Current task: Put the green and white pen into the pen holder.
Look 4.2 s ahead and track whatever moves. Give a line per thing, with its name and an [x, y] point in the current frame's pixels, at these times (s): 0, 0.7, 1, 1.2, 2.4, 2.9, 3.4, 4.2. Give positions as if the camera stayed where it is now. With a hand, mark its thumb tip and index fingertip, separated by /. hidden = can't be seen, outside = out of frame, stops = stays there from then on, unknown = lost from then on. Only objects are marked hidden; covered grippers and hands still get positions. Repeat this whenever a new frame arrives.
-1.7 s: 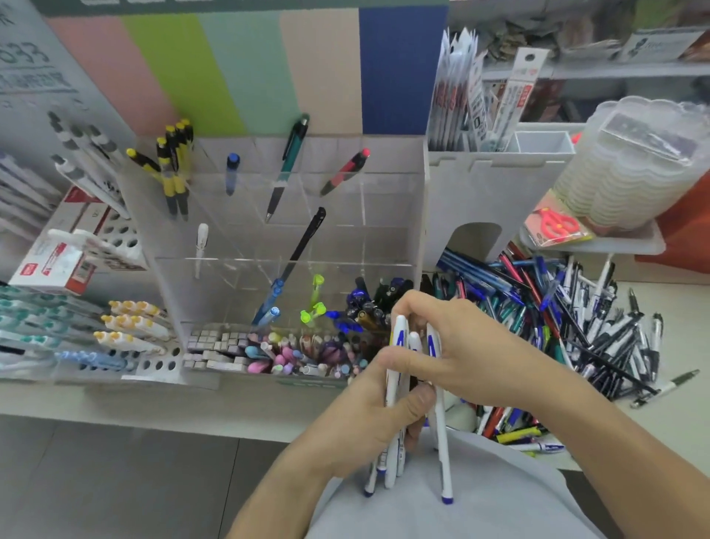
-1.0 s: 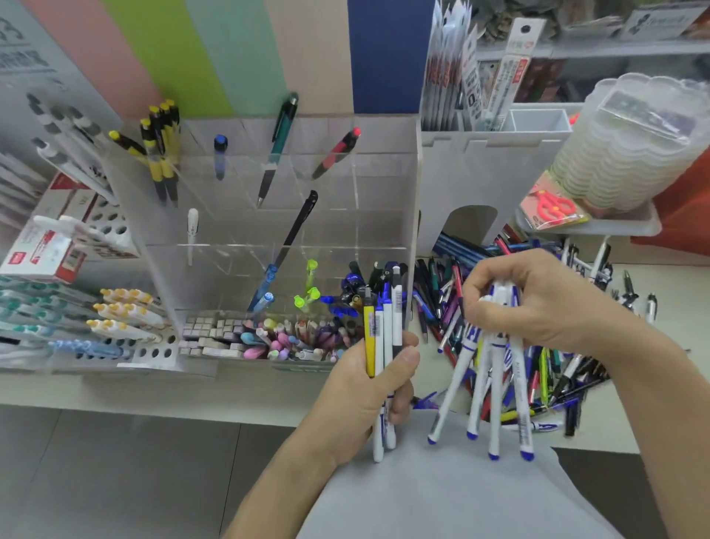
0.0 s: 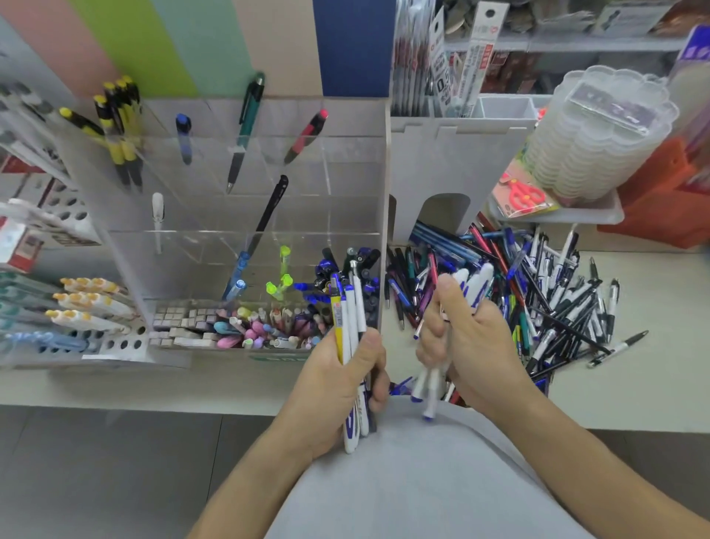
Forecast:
bunch of white pens with blue ends: [449, 339] [402, 348] [384, 353] [391, 347] [458, 315] [460, 306] [433, 356] [301, 359]
white pen with black grip: [358, 311] [305, 290] [281, 286] [280, 285] [377, 316] [363, 311] [353, 318] [178, 276]
yellow and black pen: [337, 328] [305, 313] [288, 311] [283, 309] [360, 328] [357, 328] [344, 330] [169, 292]
black pen: hidden hidden hidden hidden hidden [381, 311] [365, 318] [202, 270]
left hand: [377, 322]/[377, 353] [332, 300]/[352, 334] [317, 298]/[340, 310] [314, 297]/[336, 304] [404, 344]/[374, 375] [393, 330]/[382, 347] [379, 336]/[381, 338] [260, 328]/[253, 310]
right hand: [434, 277]/[435, 322] [347, 405]/[371, 376] [344, 402]/[366, 373] [353, 380]/[374, 376] [411, 290]/[415, 314] [438, 260]/[426, 284] [407, 348]/[410, 364] [266, 397]/[303, 377]

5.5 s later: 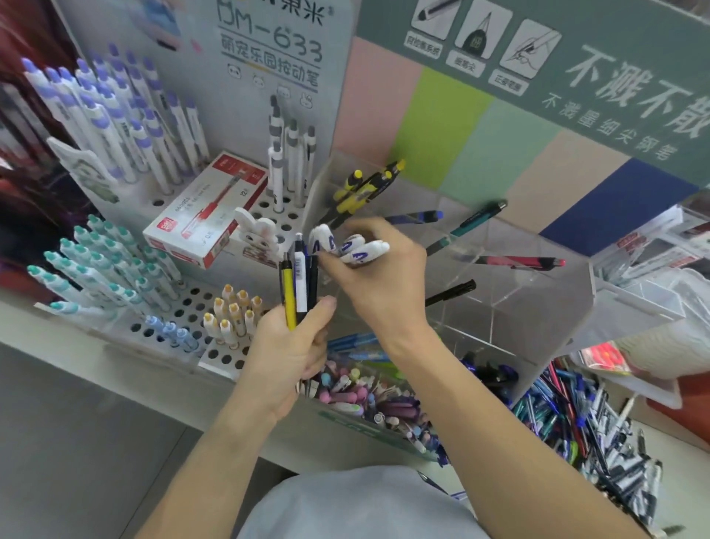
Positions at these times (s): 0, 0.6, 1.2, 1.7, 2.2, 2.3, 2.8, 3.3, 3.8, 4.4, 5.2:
bunch of white pens with blue ends: [349, 249] [334, 257] stops
white pen with black grip: [301, 283] [365, 328] [523, 275] [565, 278] stops
yellow and black pen: [288, 298] [349, 328] [398, 345] [431, 349] [488, 362] [534, 323] [407, 133] [374, 188] stops
blue pen: hidden [373, 278] [424, 327] [453, 337] [472, 393] [440, 396] [377, 322] [410, 324] [370, 294] [304, 335] hidden
black pen: [313, 283] [375, 341] [435, 343] [458, 362] [479, 401] [452, 388] [382, 328] [421, 315] [504, 354] [476, 333] [424, 313]
left hand: [330, 298]/[320, 320] [380, 340]/[385, 344] [436, 362]/[446, 367] [480, 359]/[492, 351] [493, 382]/[503, 415] [463, 368]/[494, 392] [400, 321]/[414, 309] [443, 329]/[437, 345] [388, 307]/[398, 300] [324, 329]/[308, 309] [453, 348]/[444, 334]
right hand: [321, 256]/[343, 232] [374, 282]/[379, 246] [595, 262]/[608, 244] [653, 273]/[672, 265] [538, 336]/[532, 326] [597, 306]/[592, 293] [455, 130]/[461, 122] [427, 290]/[430, 255] [537, 334]/[546, 323] [506, 336]/[513, 324] [556, 352]/[558, 337]

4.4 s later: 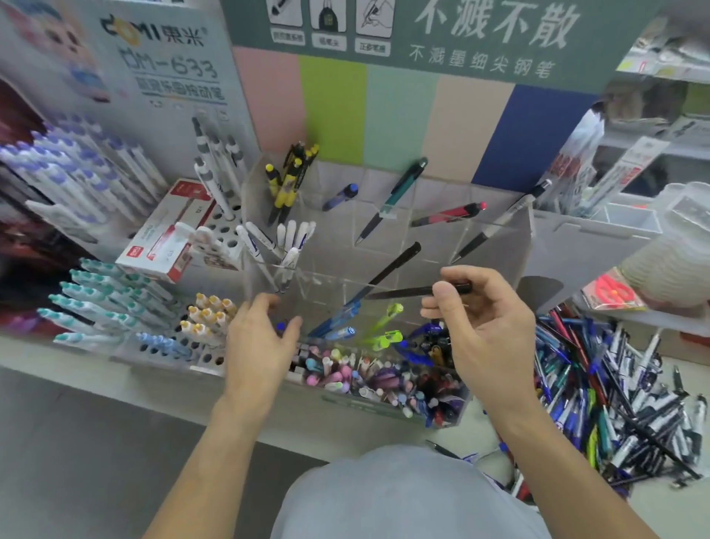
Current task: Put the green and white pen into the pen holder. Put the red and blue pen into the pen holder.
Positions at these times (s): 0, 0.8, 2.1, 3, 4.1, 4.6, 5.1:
blue pen: [282, 327] hidden hidden [311, 304] stops
black pen: [419, 291] [378, 282] stops
bunch of assorted colored pens: hidden hidden [544, 444] [551, 412] [539, 391] [591, 403] [574, 383]
pair of red pens: hidden hidden hidden hidden [537, 361] [579, 380] [597, 375]
pair of yellow and black pens: hidden hidden hidden hidden [548, 371] [591, 382] [563, 358]
pair of white pens with blue ends: hidden hidden hidden hidden [534, 432] [588, 438] [582, 397]
left hand: [296, 316]/[278, 302] [385, 307]/[373, 296] [546, 475]/[532, 472] [563, 448]/[565, 440] [568, 412]/[552, 411] [618, 431]/[595, 430] [602, 383]/[604, 401]
right hand: [440, 287]/[444, 274] [495, 293]/[493, 278] [548, 452]/[553, 461] [548, 384]/[535, 402] [594, 398]/[569, 417] [623, 365]/[603, 369] [626, 413]/[644, 377]

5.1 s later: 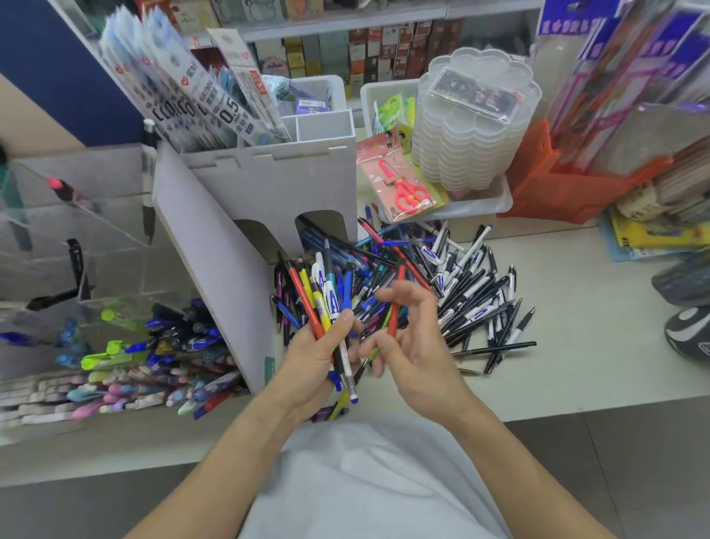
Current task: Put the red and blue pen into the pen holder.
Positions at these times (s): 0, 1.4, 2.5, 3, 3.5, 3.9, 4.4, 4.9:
bunch of assorted colored pens: [330, 322] [366, 366] [360, 354] [365, 368] [344, 359] [283, 366] [100, 380] [54, 385]
pair of red pens: [349, 306] [359, 383] [380, 365] [387, 331] [442, 332] [352, 309] [231, 257] [168, 259]
pair of yellow and black pens: [315, 300] [351, 327] hidden hidden [328, 333] [273, 341] [78, 350] [21, 355]
pair of white pens with blue ends: [338, 333] [368, 378] [355, 365] [370, 379] [340, 359] [289, 358] [100, 380] [40, 390]
left hand: [354, 313]/[364, 328] [406, 357]/[405, 359] [392, 354]/[395, 344] [399, 369]/[387, 352] [380, 338]/[381, 335] [327, 362]/[323, 364] [139, 346]/[139, 346] [49, 360]/[108, 310]
right hand: [383, 333]/[386, 294] [371, 292]/[361, 285] [395, 310]/[397, 308] [369, 312]/[378, 311] [443, 258]/[420, 261] [326, 252]/[314, 252] [182, 241]/[182, 231] [110, 260]/[104, 236]

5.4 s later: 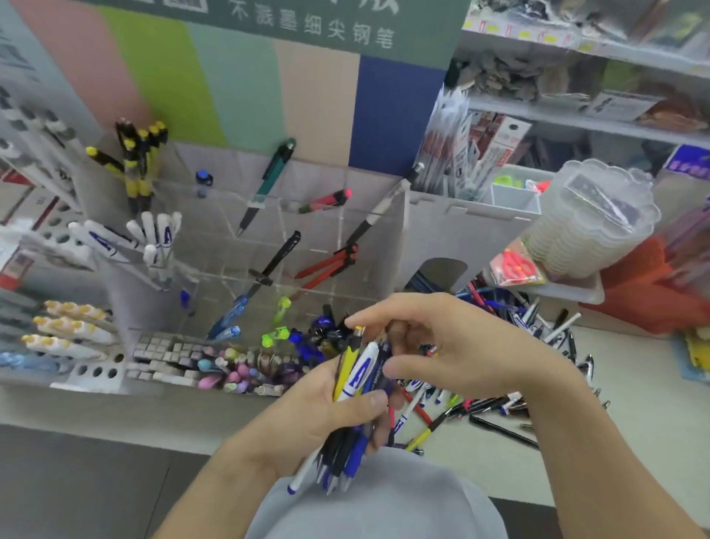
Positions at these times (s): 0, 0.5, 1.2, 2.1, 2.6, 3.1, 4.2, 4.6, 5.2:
bunch of assorted colored pens: [353, 411] [331, 399] [241, 348] [182, 345] [219, 366] [314, 398] [353, 402] [337, 398] [342, 411]
pair of yellow and black pens: [347, 367] [374, 317] [265, 51] [74, 114] [93, 145] stops
pair of white pens with blue ends: [342, 406] [321, 376] [227, 321] [162, 321] [206, 358] [303, 380] [345, 390] [324, 341] [327, 359]
left hand: [389, 398]/[386, 389] [359, 388]/[360, 390] [254, 328]/[280, 344] [182, 313]/[225, 325] [234, 336]/[269, 334] [355, 377]/[359, 377] [378, 413]/[382, 393] [352, 398]/[357, 396] [365, 403]/[374, 393]
right hand: [380, 359]/[349, 328] [391, 283]/[392, 278] [312, 38]/[312, 21] [89, 132]/[70, 71] [198, 262]/[193, 230] [309, 361]/[323, 347] [358, 320]/[356, 334] [374, 300]/[378, 299] [353, 337]/[336, 338]

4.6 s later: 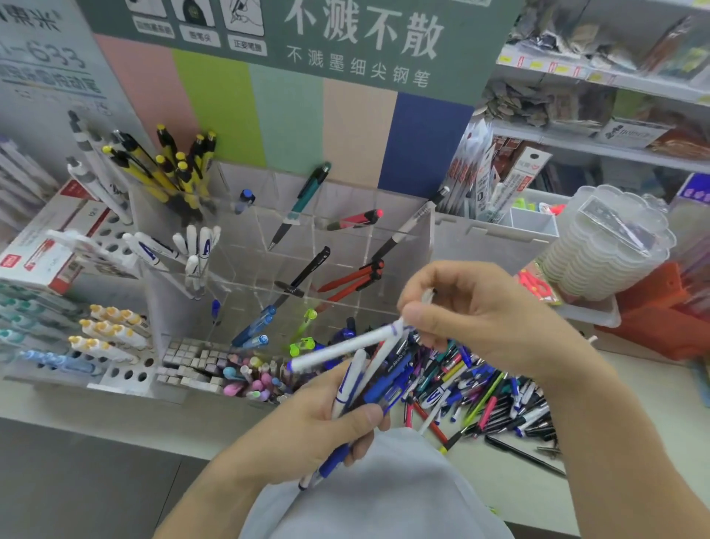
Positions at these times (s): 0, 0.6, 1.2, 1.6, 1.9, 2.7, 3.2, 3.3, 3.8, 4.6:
bunch of assorted colored pens: [364, 406] [368, 420] [361, 431] [271, 445] [187, 375] [127, 356] [182, 362] [211, 365] [318, 393] [303, 360]
pair of white pens with blue ends: [353, 350] [353, 369] [347, 385] [377, 332] [298, 326] [164, 236] [187, 244] stops
left hand: [379, 406]/[383, 405] [390, 413]/[398, 404] [388, 416]/[387, 426] [312, 429]/[303, 439] [187, 357]/[243, 320] [153, 312]/[157, 332] [198, 326]/[212, 313] [230, 339]/[247, 334] [334, 383]/[349, 387] [307, 346]/[317, 324]
right hand: [406, 312]/[407, 312] [380, 348]/[364, 348] [366, 365]/[355, 358] [441, 296]/[427, 295] [348, 278]/[340, 277] [161, 200]/[169, 197] [190, 243]/[191, 231] [207, 291]/[205, 261] [324, 308]/[327, 302] [332, 370]/[338, 359]

